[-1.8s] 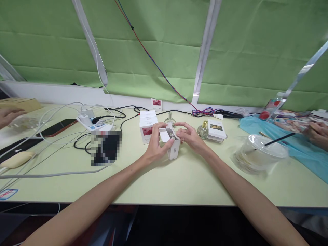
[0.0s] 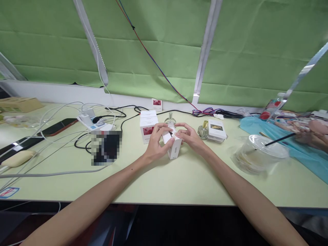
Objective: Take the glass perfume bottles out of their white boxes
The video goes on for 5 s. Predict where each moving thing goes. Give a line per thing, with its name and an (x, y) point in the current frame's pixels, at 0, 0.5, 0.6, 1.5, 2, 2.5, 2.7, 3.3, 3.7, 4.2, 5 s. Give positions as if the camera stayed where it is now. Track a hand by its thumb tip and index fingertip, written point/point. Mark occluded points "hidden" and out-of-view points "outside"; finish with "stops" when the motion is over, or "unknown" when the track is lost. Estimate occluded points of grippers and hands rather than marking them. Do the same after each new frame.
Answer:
left hand: (174, 138)/(173, 131) (174, 138)/(172, 133) (174, 138)/(172, 134) (174, 139)/(171, 132) (175, 139)/(171, 132) (173, 136)/(169, 130) (172, 136)/(168, 130) (173, 137)/(169, 129) (175, 138)/(166, 124) stops

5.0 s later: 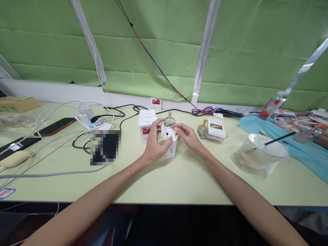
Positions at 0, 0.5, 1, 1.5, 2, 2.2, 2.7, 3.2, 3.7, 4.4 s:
left hand: (172, 136)/(166, 121) (172, 136)/(170, 122) (169, 135)/(167, 122) (168, 131)/(166, 124) (165, 130)/(170, 128) (164, 130)/(170, 129) (163, 131)/(169, 128) (162, 131)/(168, 129) (162, 128)/(169, 129) (170, 131)/(171, 128)
right hand: (175, 128)/(171, 129) (174, 129)/(171, 129) (176, 128)/(174, 130) (177, 127)/(176, 130) (180, 124)/(177, 130) (178, 125)/(178, 131) (177, 127)/(179, 129) stops

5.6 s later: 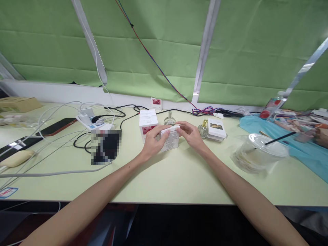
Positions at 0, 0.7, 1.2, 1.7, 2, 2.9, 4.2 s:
left hand: (170, 132)/(172, 128) (170, 132)/(172, 128) (170, 131)/(172, 128) (171, 132)/(172, 128) (170, 131)/(172, 129) (167, 128)/(172, 129) (164, 127)/(171, 129)

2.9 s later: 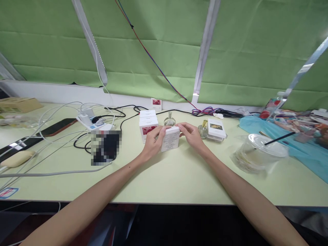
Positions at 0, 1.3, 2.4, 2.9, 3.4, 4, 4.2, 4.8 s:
left hand: (167, 128)/(172, 129) (164, 128)/(171, 129) (164, 128)/(171, 129) (164, 129)/(170, 129) (163, 130)/(169, 129) (169, 132)/(171, 128) (175, 140)/(177, 129) (174, 142)/(179, 129)

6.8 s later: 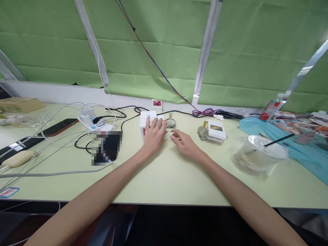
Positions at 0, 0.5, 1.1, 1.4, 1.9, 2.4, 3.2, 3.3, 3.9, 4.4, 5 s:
white box with yellow picture: (217, 130) (217, 130) (216, 126) (216, 127) (216, 125) (205, 115) (181, 141) (182, 142) (182, 142) (182, 141) (181, 139)
left hand: (164, 130)/(170, 122) (168, 131)/(167, 119) (177, 146)/(180, 142) (179, 149)/(181, 146) (179, 149)/(181, 148) (178, 147)/(180, 145) (183, 157)/(179, 145) (182, 158)/(178, 144) (179, 156)/(181, 144) (175, 151)/(183, 143) (174, 137)/(175, 143)
right hand: (171, 136)/(169, 132) (197, 122)/(194, 117) (212, 123)/(215, 120) (208, 126)/(214, 121) (211, 125)/(217, 118) (198, 118)/(205, 110) (186, 130)/(184, 127) (187, 130)/(186, 127) (190, 132)/(187, 131) (188, 133)/(186, 134) (196, 118)/(191, 126)

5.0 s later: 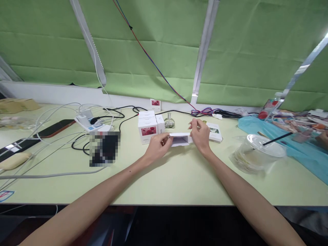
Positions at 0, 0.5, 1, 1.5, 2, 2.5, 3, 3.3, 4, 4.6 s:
white box with yellow picture: (179, 139) (176, 132) (175, 132) (174, 134) stops
glass perfume bottle with gold cap: (202, 129) (202, 129) (202, 129) (202, 129) (202, 129) (202, 129) (203, 127) (201, 129) (194, 129) (194, 130)
left hand: (173, 137)/(174, 143) (168, 130)/(166, 129) (168, 131)/(166, 131) (166, 128)/(165, 128) (165, 129)/(167, 130) (170, 129)/(167, 128) (172, 134)/(168, 128) (173, 135)/(169, 129) (174, 137)/(170, 130) (176, 142)/(170, 127)
right hand: (194, 118)/(189, 126) (186, 122)/(185, 123) (188, 124)/(187, 123) (189, 122)/(188, 123) (187, 125)/(186, 124) (189, 124)/(186, 124) (200, 125)/(203, 120) (199, 130)/(203, 122) (193, 131)/(195, 121) (189, 128)/(194, 120)

